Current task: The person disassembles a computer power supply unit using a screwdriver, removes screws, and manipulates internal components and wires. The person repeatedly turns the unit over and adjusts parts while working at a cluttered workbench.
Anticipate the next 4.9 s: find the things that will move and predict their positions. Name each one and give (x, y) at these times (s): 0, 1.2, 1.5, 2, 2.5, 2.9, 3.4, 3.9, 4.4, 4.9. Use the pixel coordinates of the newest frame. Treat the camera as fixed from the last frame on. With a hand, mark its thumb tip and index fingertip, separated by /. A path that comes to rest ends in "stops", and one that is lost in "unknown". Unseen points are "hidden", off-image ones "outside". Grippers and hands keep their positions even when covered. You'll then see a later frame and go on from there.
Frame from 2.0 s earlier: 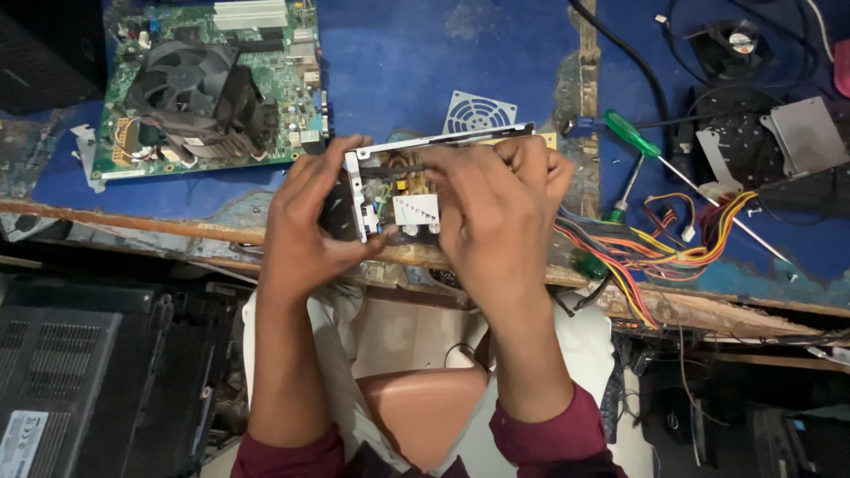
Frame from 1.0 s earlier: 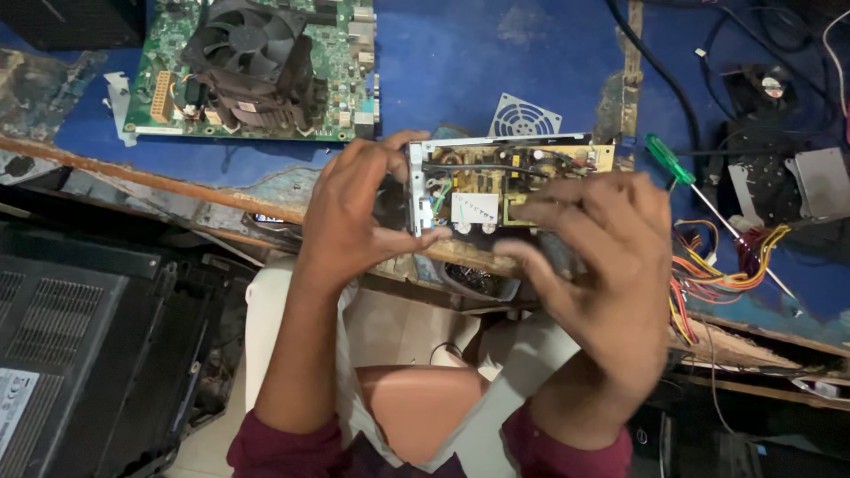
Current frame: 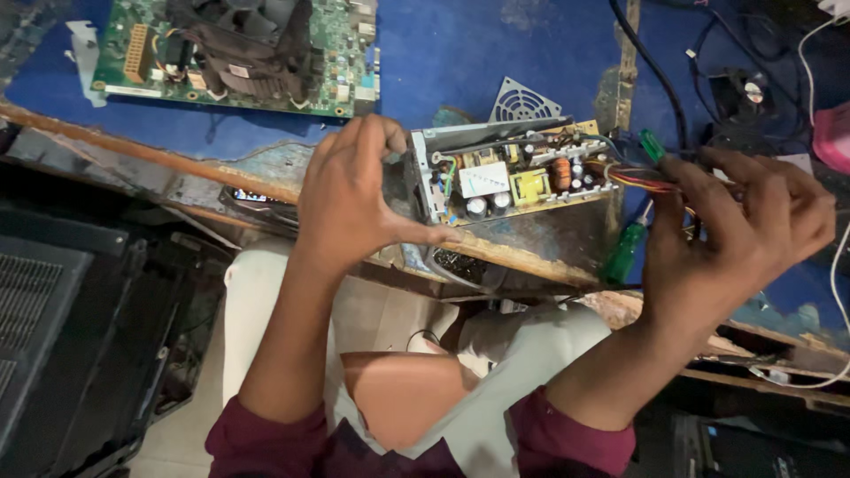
power supply circuit board with wires: (521, 175) (547, 203) (572, 205) (592, 211) (598, 204) (603, 187) (596, 181) (587, 181) stops
power supply metal casing: (465, 170) (480, 194) (490, 194) (507, 204) (520, 206) (541, 218) (551, 220) (545, 214) (524, 198) (519, 195)
left hand: (453, 241)/(393, 147) (492, 260)/(436, 148) (487, 247)/(439, 143) (483, 250)/(463, 143) (488, 251)/(504, 174) (505, 249)/(500, 160) (519, 248)/(502, 158) (518, 237)/(519, 168) (519, 223)/(509, 193) (516, 220)/(507, 194)
right hand: (667, 206)/(671, 181) (558, 216)/(619, 170) (597, 220)/(655, 180) (624, 219)/(712, 159) (614, 220)/(728, 164) (614, 167)/(702, 155) (621, 154)/(687, 145) (609, 160)/(685, 146) (531, 226)/(585, 175) (532, 222)/(574, 180)

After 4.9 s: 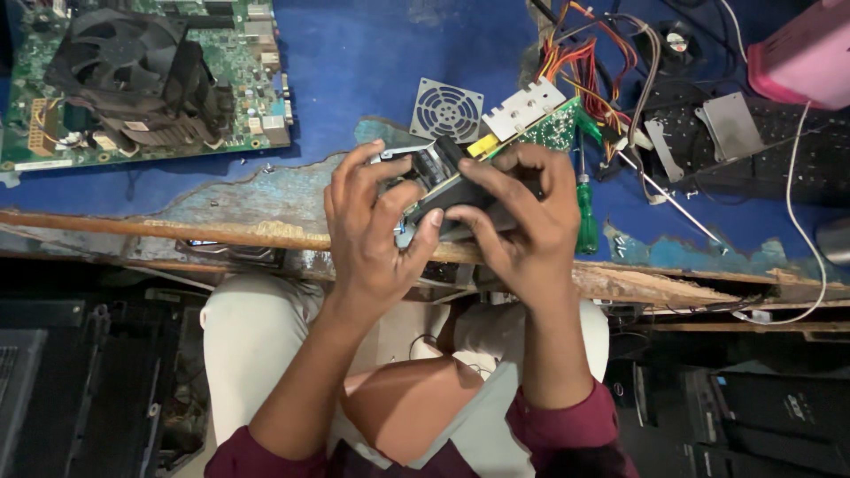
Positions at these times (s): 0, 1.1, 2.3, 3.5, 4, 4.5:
power supply circuit board with wires: (489, 162) (492, 165) (475, 155) (453, 142) (456, 141) (460, 135)
power supply metal casing: (432, 189) (445, 191) (460, 196) (445, 190) stops
screwdriver with dark green handle: (584, 189) (584, 189) (588, 194) (567, 176) (559, 172) (564, 168)
left hand: (437, 213)/(418, 190) (431, 209)/(413, 187) (417, 196)/(370, 119) (402, 183)/(360, 124) stops
right hand: (450, 211)/(471, 163) (480, 225)/(543, 130) (589, 198)/(602, 190) (588, 225)/(623, 196) (578, 214)/(607, 191) (586, 210)/(615, 185)

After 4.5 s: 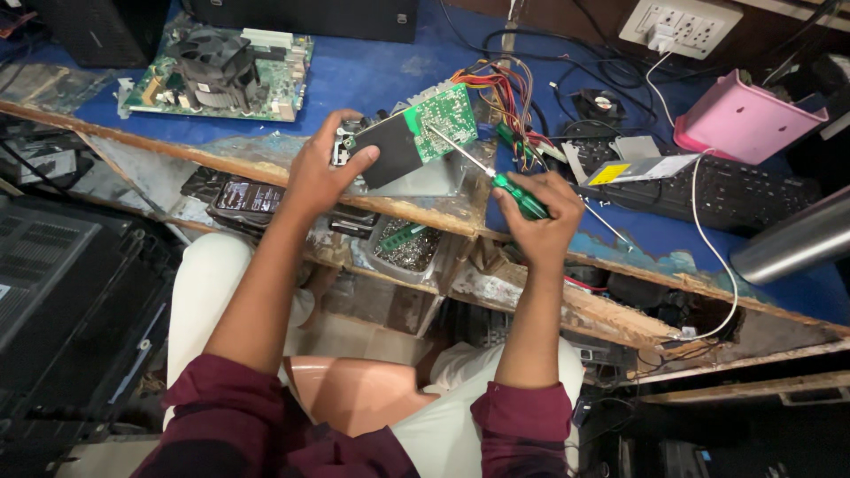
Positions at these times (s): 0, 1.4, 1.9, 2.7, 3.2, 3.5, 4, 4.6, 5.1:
screwdriver with dark green handle: (494, 175) (513, 168) (515, 166) (507, 169) (525, 180) (507, 172) (525, 167) stops
right hand: (497, 190)/(512, 171) (516, 183)/(529, 172) (517, 181)/(532, 172) (510, 184)/(523, 172) (530, 194)/(544, 176) (514, 191)/(529, 172) (535, 183)/(545, 176) (538, 182)/(554, 175) (537, 183)/(559, 177)

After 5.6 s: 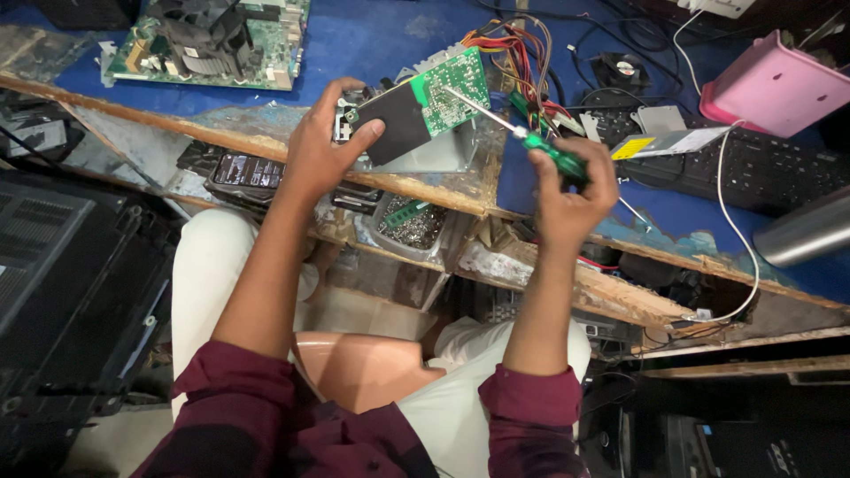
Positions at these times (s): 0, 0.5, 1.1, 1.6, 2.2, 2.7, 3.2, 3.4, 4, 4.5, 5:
screwdriver with dark green handle: (522, 134) (508, 136) (512, 143) (549, 133) (512, 136) (549, 130) (526, 126) (513, 127) (516, 150) (529, 147) (509, 160)
right hand: (535, 149)/(558, 145) (521, 150)/(542, 148) (529, 153)/(550, 153) (562, 148)/(583, 153) (528, 147)/(547, 153) (565, 144)/(585, 151) (539, 145)/(560, 150) (528, 141)/(549, 148) (532, 154)/(555, 161) (550, 156)/(572, 162) (537, 169)/(557, 165)

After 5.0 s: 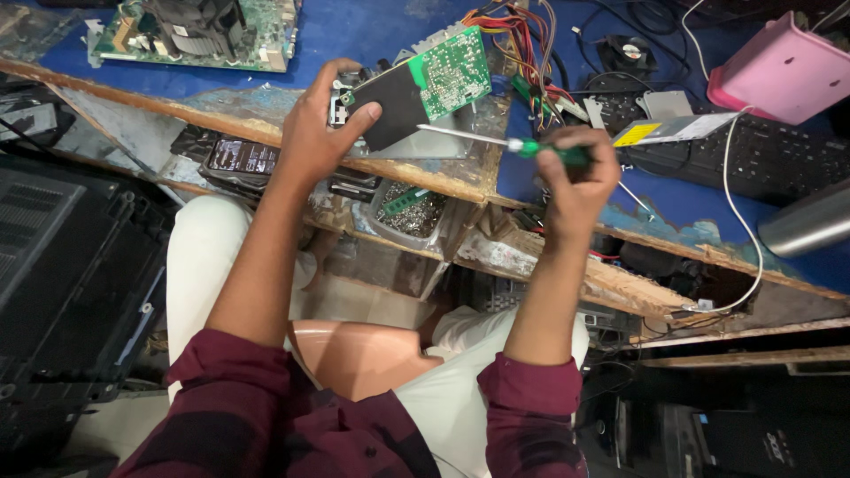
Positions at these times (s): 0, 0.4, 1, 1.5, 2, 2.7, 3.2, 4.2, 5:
screwdriver with dark green handle: (513, 145) (502, 137) (508, 146) (458, 156) (456, 181) (501, 148) (515, 159) (520, 156) (521, 126)
right hand: (542, 155)/(562, 150) (527, 144)/(552, 142) (519, 142)/(571, 126) (467, 154)/(497, 144) (465, 150)/(483, 146) (514, 134)/(539, 146) (550, 135)/(570, 153) (551, 139)/(570, 158) (547, 142)/(587, 145)

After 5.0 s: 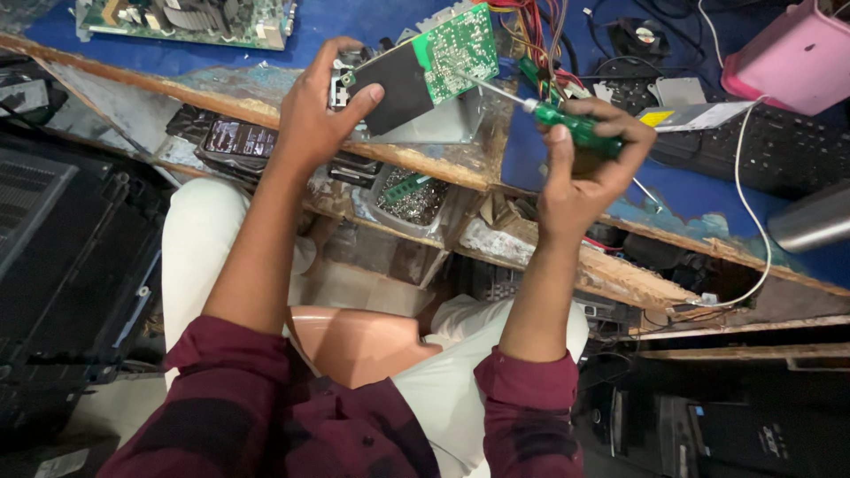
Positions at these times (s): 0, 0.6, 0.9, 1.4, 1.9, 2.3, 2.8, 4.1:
screwdriver with dark green handle: (533, 106) (521, 100) (512, 96) (512, 104) (512, 104) (512, 97) (508, 101) (510, 94)
right hand: (560, 124)/(602, 128) (546, 125)/(588, 128) (535, 123)/(573, 127) (537, 127)/(572, 135) (537, 128)/(574, 135) (534, 127)/(568, 137) stops

